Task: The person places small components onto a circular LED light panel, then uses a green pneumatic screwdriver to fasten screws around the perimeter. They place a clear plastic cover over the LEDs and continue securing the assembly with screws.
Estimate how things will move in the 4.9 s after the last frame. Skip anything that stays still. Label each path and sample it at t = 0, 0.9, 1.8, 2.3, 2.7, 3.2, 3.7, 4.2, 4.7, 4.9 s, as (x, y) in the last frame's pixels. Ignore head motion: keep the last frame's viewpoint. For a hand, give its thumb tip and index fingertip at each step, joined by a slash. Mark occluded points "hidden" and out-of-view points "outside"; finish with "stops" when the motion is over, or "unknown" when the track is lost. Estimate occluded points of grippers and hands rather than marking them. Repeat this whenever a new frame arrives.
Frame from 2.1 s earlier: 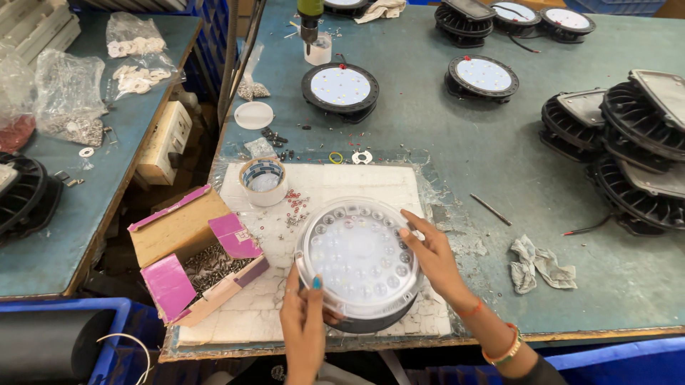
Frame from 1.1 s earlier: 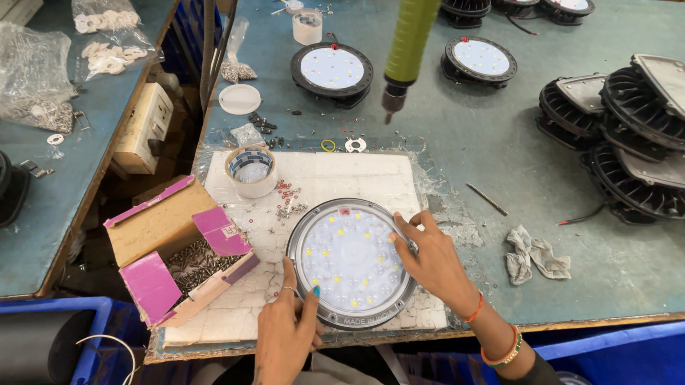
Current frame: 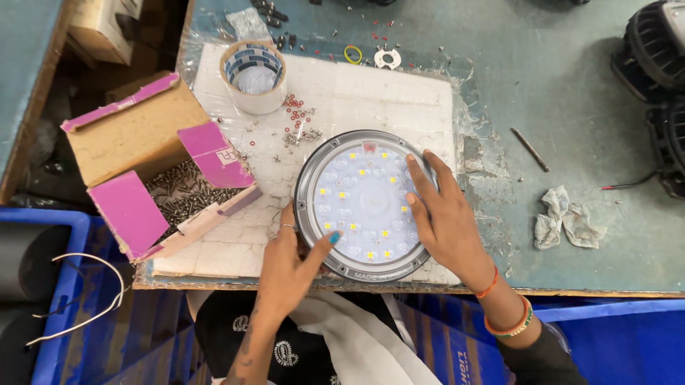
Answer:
left hand: (324, 233)/(305, 198) (310, 222)/(300, 195) (328, 219)/(295, 185) (317, 215)/(298, 189) (308, 210)/(291, 187) (265, 242)/(248, 203) (214, 187)/(220, 173) (221, 179)/(221, 168) (225, 182)/(236, 173) (197, 164)/(210, 159)
right hand: (411, 198)/(411, 159) (391, 209)/(385, 174) (350, 226)/(319, 192) (336, 217)/(308, 185) (361, 184)/(350, 149) outside outside outside outside outside

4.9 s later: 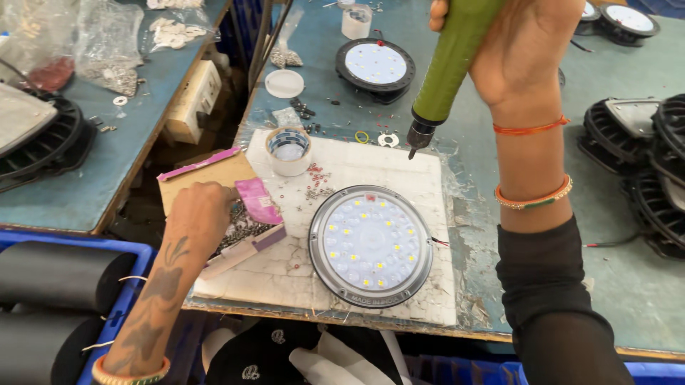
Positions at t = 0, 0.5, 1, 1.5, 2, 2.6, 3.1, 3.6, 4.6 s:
green powered screwdriver: (458, 48) (488, 60) (527, 86) (549, 90) (468, 89) (423, 114) (439, 113) (452, 110) (473, 89)
small steel screw: hidden hidden (360, 230) (344, 227) (337, 279) (344, 262) (347, 260) (360, 258) hidden
left hand: (227, 202)/(237, 199) (344, 227)/(359, 218) (355, 227)/(354, 223) (331, 228)/(333, 224) (324, 279)/(328, 273) (334, 264)/(346, 262) (339, 261)/(352, 260) (349, 259)/(362, 263) (322, 236)/(316, 199)
right hand: outside outside/(507, 16) (546, 67)/(523, 49) (620, 71)/(528, 70) (525, 83)/(446, 90) (435, 150)/(369, 140) (452, 148)/(384, 145) (479, 145)/(403, 144) (499, 114)/(426, 106)

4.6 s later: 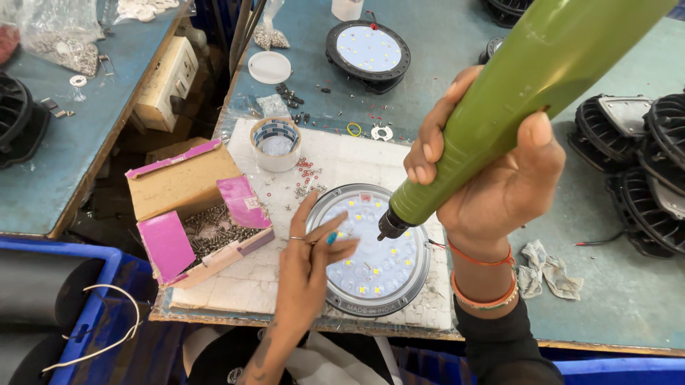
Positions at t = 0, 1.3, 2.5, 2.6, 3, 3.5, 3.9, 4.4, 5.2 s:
green powered screwdriver: (514, 94) (475, 80) (479, 81) (476, 81) (469, 80) (468, 80) (445, 60) (418, 65) (423, 74)
small steel screw: hidden (360, 238) (359, 236) (359, 236) (361, 229) (363, 216) (359, 191) hidden hidden
left hand: (321, 241)/(316, 202) (367, 241)/(376, 237) (367, 240)/(378, 238) (367, 241)/(378, 237) (368, 232)/(369, 226) (374, 228)/(365, 213) (344, 219)/(358, 190) (341, 215)/(344, 182) (339, 215)/(341, 181)
right hand: (546, 124)/(452, 110) (497, 110)/(411, 99) (498, 115)/(417, 105) (495, 116)/(415, 105) (485, 113)/(414, 101) (478, 108)/(421, 90) (442, 86)/(406, 71) (410, 93)/(380, 76) (409, 100)/(378, 90)

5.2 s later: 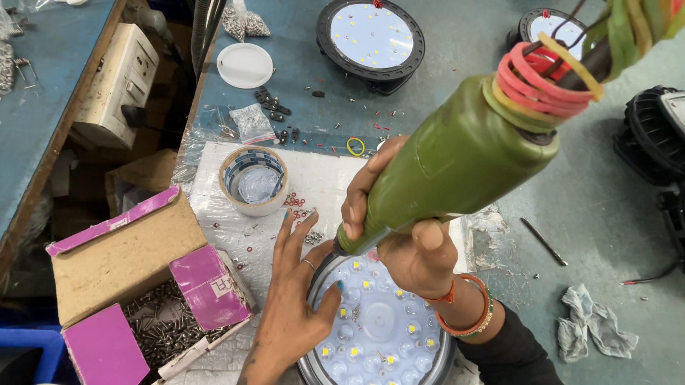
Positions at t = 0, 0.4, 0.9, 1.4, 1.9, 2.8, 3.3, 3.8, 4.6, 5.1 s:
green powered screwdriver: (449, 166) (443, 173) (449, 183) (472, 173) (461, 183) (442, 181) (440, 197) (439, 200) (423, 199) (433, 227)
left hand: (331, 293)/(332, 246) (330, 269)/(333, 245) (329, 268)/(335, 243) (337, 264)/(336, 243) (330, 261)/(336, 248) (325, 261)/(335, 250) (316, 263)/(325, 239) (315, 264)/(322, 237) (329, 273)/(332, 252) (335, 274)/(336, 258)
right hand: (433, 230)/(377, 169) (433, 233)/(381, 170) (440, 242)/(386, 177) (461, 239)/(402, 182) (452, 247)/(392, 186) (434, 248)/(381, 190) (433, 258)/(380, 197) (424, 262)/(378, 200) (425, 269)/(372, 197) (438, 291)/(383, 206)

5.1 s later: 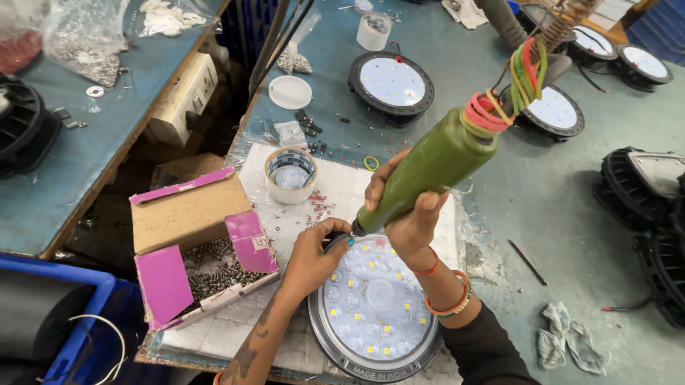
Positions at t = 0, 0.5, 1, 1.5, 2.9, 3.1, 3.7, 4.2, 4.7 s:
green powered screwdriver: (430, 169) (433, 160) (408, 143) (506, 117) (645, 287) (648, 301) (641, 353) outside outside
small steel screw: hidden hidden hidden hidden (376, 336) (381, 366) (391, 374) (411, 380) (419, 382)
left hand: (346, 243)/(348, 231) (349, 241)/(350, 230) (348, 240)/(348, 228) (349, 238)/(350, 222) (358, 341)/(369, 326) (366, 369)/(374, 355) (381, 370)/(385, 362) (407, 382)/(395, 342) (415, 384)/(396, 336)
right hand: (430, 202)/(396, 163) (436, 193)/(398, 157) (415, 175)/(377, 149) (504, 160)/(444, 130) outside/(568, 276) outside/(555, 289) outside/(537, 317) outside/(599, 378) outside/(544, 345)

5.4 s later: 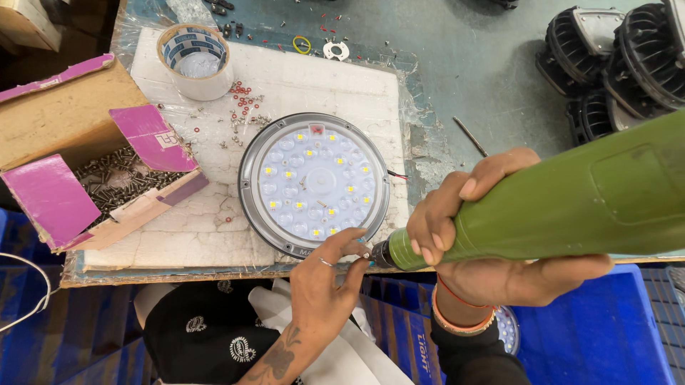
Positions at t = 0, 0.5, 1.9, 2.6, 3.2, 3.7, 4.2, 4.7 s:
green powered screwdriver: (567, 201) (565, 199) (524, 190) (520, 201) (521, 207) (525, 216) (521, 216) (551, 158)
small steel screw: (366, 256) (370, 254) (361, 243) (356, 240) stops
left hand: (362, 259)/(357, 228) (360, 257)/(358, 221) (361, 259)/(350, 215) (338, 247)/(351, 213) (338, 250)/(352, 217) (339, 248)/(349, 216) (337, 249)/(348, 217) (346, 236)/(351, 203)
right hand: (637, 277)/(478, 195) (619, 274)/(478, 190) (535, 244)/(449, 177) (538, 253)/(452, 187) (538, 260)/(453, 192) (532, 261)/(453, 198) (526, 263)/(450, 200) (585, 207)/(484, 160)

